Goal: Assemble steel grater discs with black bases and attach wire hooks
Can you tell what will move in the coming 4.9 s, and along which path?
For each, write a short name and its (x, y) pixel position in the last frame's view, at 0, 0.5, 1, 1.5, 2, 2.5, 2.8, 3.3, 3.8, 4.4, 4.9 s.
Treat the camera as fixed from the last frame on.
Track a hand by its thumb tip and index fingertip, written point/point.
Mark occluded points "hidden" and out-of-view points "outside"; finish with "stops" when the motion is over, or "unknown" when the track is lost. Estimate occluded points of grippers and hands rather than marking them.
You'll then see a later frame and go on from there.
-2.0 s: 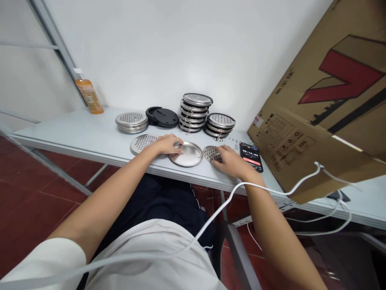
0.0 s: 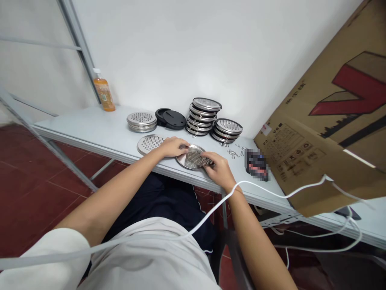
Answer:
left hand: (188, 151)/(190, 146) (184, 146)/(191, 143) (183, 146)/(190, 144) (183, 147)/(190, 145) (183, 147)/(190, 145) (184, 147)/(190, 145) (184, 147)/(190, 144) (185, 146)/(191, 145) (203, 155)/(197, 149) (196, 169)/(198, 151) (196, 169)/(197, 151)
right hand: (206, 164)/(199, 156) (195, 166)/(193, 157) (201, 162)/(200, 154) (197, 164)/(201, 151) (212, 152)/(211, 151) (210, 157)/(206, 158) (210, 157)/(207, 159) (210, 157)/(208, 158) (210, 149)/(207, 149) (199, 151)/(197, 149) (199, 153)/(198, 149)

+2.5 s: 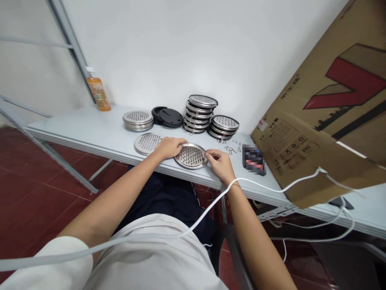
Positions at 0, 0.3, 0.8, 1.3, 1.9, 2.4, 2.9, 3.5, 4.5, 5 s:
left hand: (181, 145)/(187, 142) (181, 145)/(187, 142) (182, 144)/(189, 143) (200, 152)/(194, 147) (194, 167)/(195, 149) (194, 166)/(195, 149) (194, 167)/(195, 149) (195, 166)/(194, 147) (193, 166)/(195, 148) (192, 163)/(194, 152)
right hand: (207, 154)/(204, 155) (208, 154)/(204, 156) (208, 154)/(205, 155) (207, 146)/(205, 147) (196, 149)/(195, 147) (196, 150)/(196, 147) (198, 151)/(195, 148) (199, 146)/(196, 146) stops

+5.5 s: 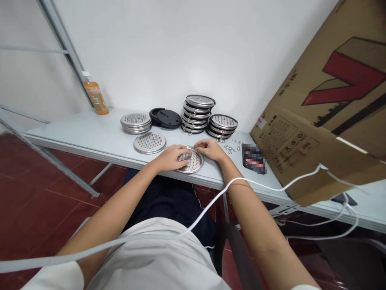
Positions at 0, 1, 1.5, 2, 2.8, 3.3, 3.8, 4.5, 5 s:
right hand: (197, 150)/(194, 148) (198, 152)/(192, 149) (197, 153)/(192, 150) (197, 154)/(193, 150) (196, 153)/(194, 151) (196, 154)/(194, 150) (196, 153)/(195, 150) (193, 165)/(192, 141) (192, 172)/(190, 144)

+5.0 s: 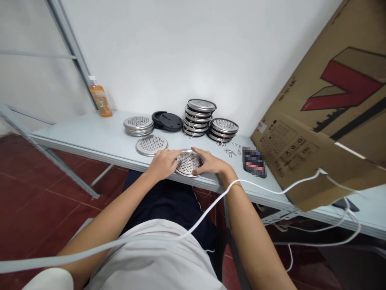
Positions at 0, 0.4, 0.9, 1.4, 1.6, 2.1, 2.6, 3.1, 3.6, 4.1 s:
perforated round steel lid: (151, 145) (151, 145) (153, 144) (155, 146) (158, 141) (190, 159) (192, 160) (191, 160) (190, 159) (188, 155)
left hand: (175, 159)/(183, 155) (173, 157)/(177, 153) (158, 151)/(152, 137) (159, 153)/(153, 137) (159, 144)/(154, 132) (189, 171)/(190, 148) (189, 180)/(193, 155) (188, 177)/(194, 156) (186, 175)/(193, 157) (180, 168)/(193, 158)
right hand: (193, 174)/(192, 147) (198, 161)/(198, 141) (198, 153)/(198, 143) (198, 153)/(198, 143) (200, 151)/(198, 143) (204, 145)/(198, 145) (202, 147)/(197, 145) (199, 150)/(197, 146) (199, 158)/(197, 147) (198, 158)/(197, 147)

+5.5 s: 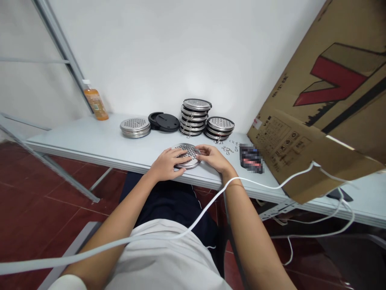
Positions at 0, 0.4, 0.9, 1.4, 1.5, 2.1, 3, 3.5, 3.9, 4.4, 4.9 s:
perforated round steel lid: (186, 155) (186, 155) (186, 155) (184, 159) (184, 159) (185, 158) (185, 147) (145, 144) (147, 144) (149, 145) (169, 142)
round black plastic base: (168, 122) (168, 122) (168, 122) (168, 122) (168, 122) (168, 122) (168, 122) (168, 122) (166, 123) (167, 118) (181, 136)
left hand: (184, 169)/(192, 159) (180, 167)/(192, 160) (187, 169)/(193, 161) (185, 161)/(185, 162) (186, 163)/(186, 158) (182, 155)/(183, 148) (180, 145)/(179, 141) (141, 144)/(139, 138) (143, 144)/(141, 138) (141, 143)/(140, 136) (161, 134)/(163, 132)
right hand: (195, 157)/(194, 148) (196, 151)/(197, 146) (196, 154)/(196, 147) (195, 153)/(193, 147) (193, 157)/(190, 150) (191, 162)/(190, 146) (196, 148)/(200, 137) (170, 130)/(170, 133) (172, 126)/(171, 127) (176, 127)/(175, 127) (192, 140)/(193, 142)

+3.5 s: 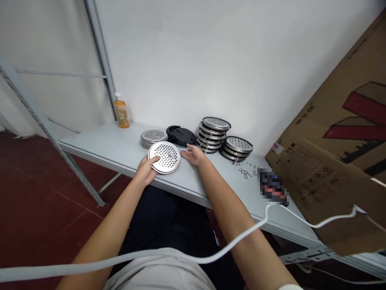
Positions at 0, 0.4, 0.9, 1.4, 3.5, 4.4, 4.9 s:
perforated round steel lid: (164, 157) (165, 158) (167, 158) (186, 158) (187, 154) (192, 156) (193, 158)
round black plastic base: (184, 136) (184, 137) (187, 134) (200, 154) (227, 149) (206, 161) (203, 161)
left hand: (161, 157)/(159, 150) (163, 157)/(161, 151) (161, 155)/(159, 149) (179, 149)/(181, 147) (174, 147)/(179, 146) (181, 150)/(185, 149) (183, 151)/(186, 149)
right hand: (187, 145)/(186, 147) (188, 141)/(188, 141) (194, 143)/(193, 143) (210, 159)/(211, 161) (235, 154)/(236, 151) (213, 164)/(208, 165) (209, 165)/(210, 155)

